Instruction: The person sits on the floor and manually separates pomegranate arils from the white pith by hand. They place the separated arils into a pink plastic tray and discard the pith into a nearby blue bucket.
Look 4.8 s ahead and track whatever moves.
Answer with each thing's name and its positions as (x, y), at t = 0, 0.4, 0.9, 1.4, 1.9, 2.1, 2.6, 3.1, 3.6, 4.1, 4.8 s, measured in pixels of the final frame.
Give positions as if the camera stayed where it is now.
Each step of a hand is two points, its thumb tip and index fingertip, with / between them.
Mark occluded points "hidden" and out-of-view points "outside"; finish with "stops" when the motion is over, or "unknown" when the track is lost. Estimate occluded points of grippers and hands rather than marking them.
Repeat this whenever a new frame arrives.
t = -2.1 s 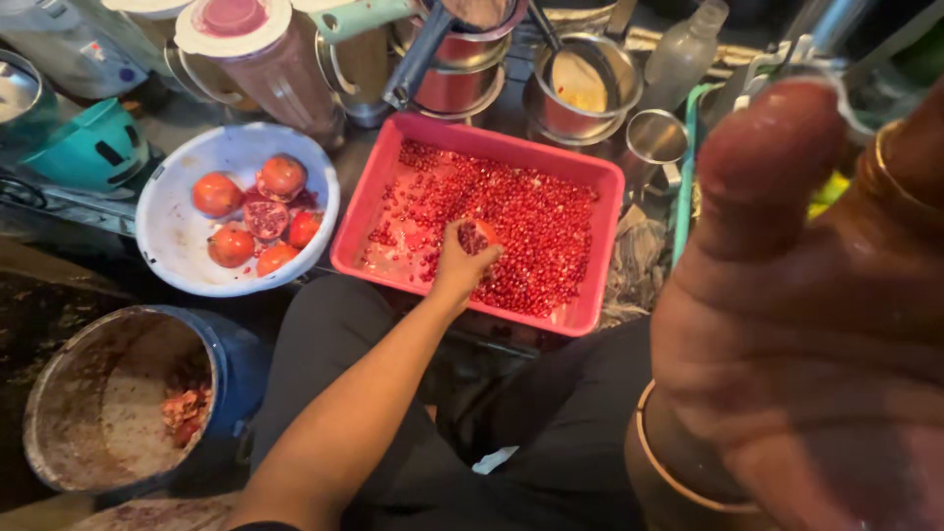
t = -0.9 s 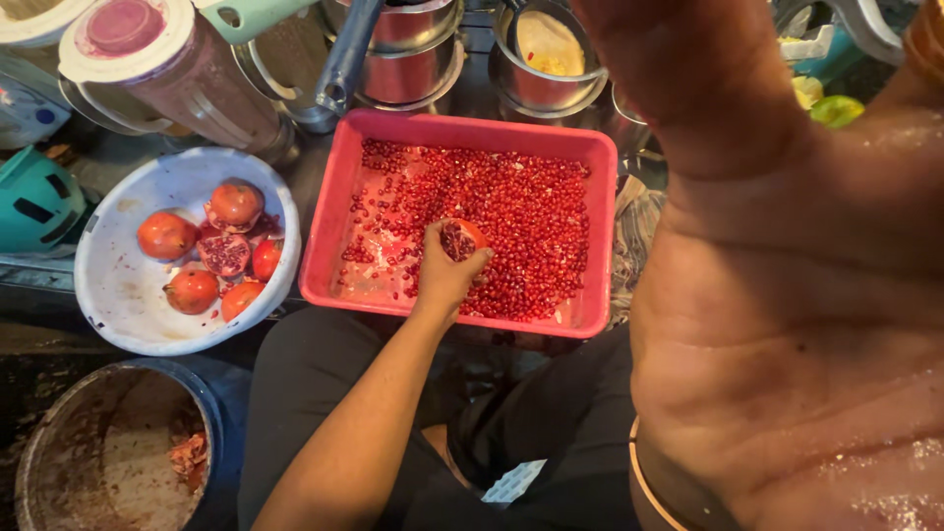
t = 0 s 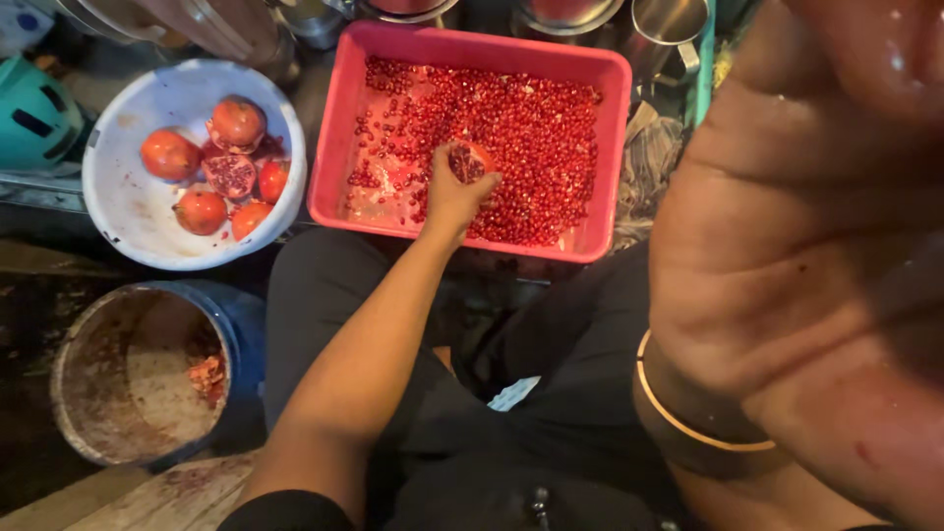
pomegranate chunk with white pith: (470, 162) (476, 174) (480, 166) (488, 132) (482, 143) (483, 149) (486, 156) (483, 134) (457, 119) (477, 126) (483, 133)
pomegranate segment with red rind: hidden hidden hidden hidden hidden hidden (507, 156) (516, 127) (524, 151) (506, 155) hidden
left hand: (498, 179)/(465, 148) (503, 189)/(472, 158) (511, 179)/(472, 147) (473, 127)/(476, 120) (460, 126)/(472, 126) (458, 130)/(477, 130) (461, 128)/(483, 135) (463, 124)/(474, 125) (460, 132)/(450, 99) (461, 127)/(472, 120) (471, 134)/(480, 130)
right hand: (889, 234)/(870, 71) (922, 245)/(891, 109) (742, 82)/(703, 27) (499, 126)/(502, 123) (492, 120)/(501, 148) (495, 122)/(505, 151) (511, 118)/(501, 148) (534, 100)/(500, 123) (532, 119)/(527, 142) (497, 119)/(489, 109) (489, 142)/(494, 122)

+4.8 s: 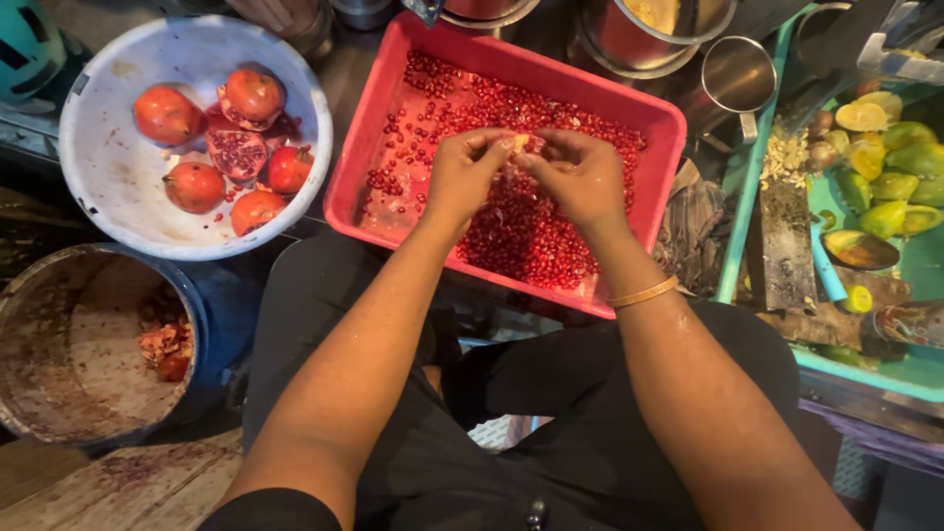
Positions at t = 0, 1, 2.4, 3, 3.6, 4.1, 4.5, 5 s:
left hand: (508, 143)/(519, 141) (500, 135)/(519, 143) (501, 141)/(509, 138) (512, 147)/(516, 133) (521, 162)/(532, 142) (521, 160)/(529, 140) (518, 150)/(523, 130) (516, 145)/(523, 149)
right hand: (528, 160)/(536, 137) (541, 156)/(530, 130) (527, 167)/(533, 132) (522, 169)/(532, 130) (542, 147)/(548, 138) (550, 147)/(542, 123) (545, 151)/(540, 115) (517, 172)/(532, 126)

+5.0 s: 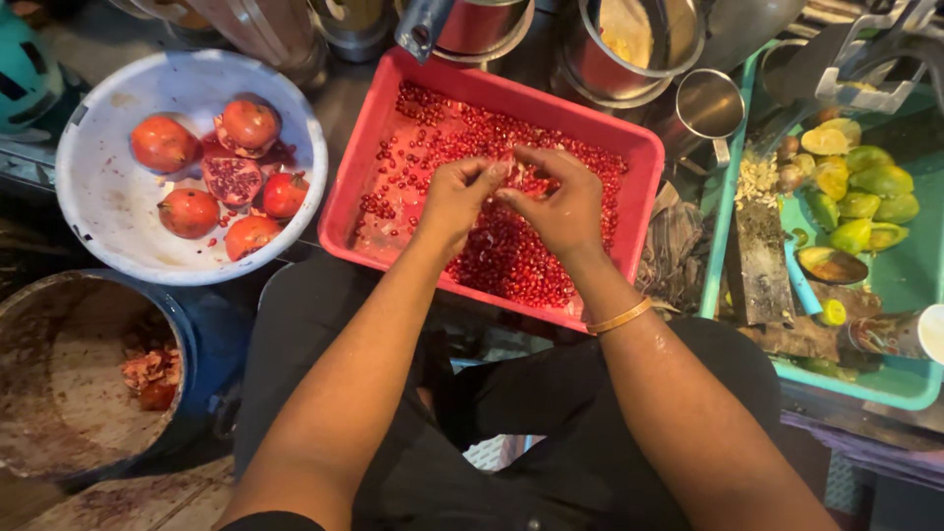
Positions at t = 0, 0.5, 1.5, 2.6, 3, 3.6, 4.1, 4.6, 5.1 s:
pomegranate chunk with white pith: (516, 174) (508, 188) (526, 196) (532, 189) (527, 184) (537, 181) (513, 171) (520, 172) (517, 160)
left hand: (502, 169)/(509, 173) (510, 179)/(506, 188) (517, 184)/(522, 190) (517, 179)/(522, 184) (515, 177)/(523, 183) (528, 172)/(529, 171) (502, 163)/(505, 155) (512, 166)/(518, 156) (506, 167)/(513, 153)
right hand: (504, 195)/(518, 151) (523, 185)/(520, 161) (538, 182)/(533, 174) (537, 176)/(538, 169) (538, 174)/(533, 169) (548, 168)/(549, 163) (537, 168)/(532, 152) (529, 155)/(525, 155) (524, 164)/(526, 153)

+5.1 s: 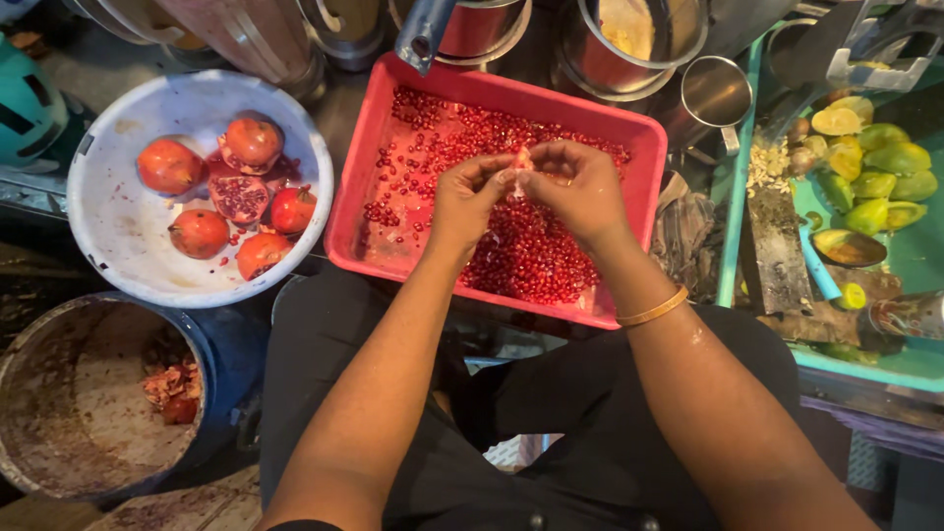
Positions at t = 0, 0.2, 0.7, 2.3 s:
left hand: (510, 175)/(516, 161) (510, 175)/(518, 162) (500, 164)/(509, 153) (72, 263)/(10, 246)
right hand: (528, 173)/(529, 161) (527, 173)/(530, 163) (530, 182)/(534, 160) (586, 167)/(612, 121)

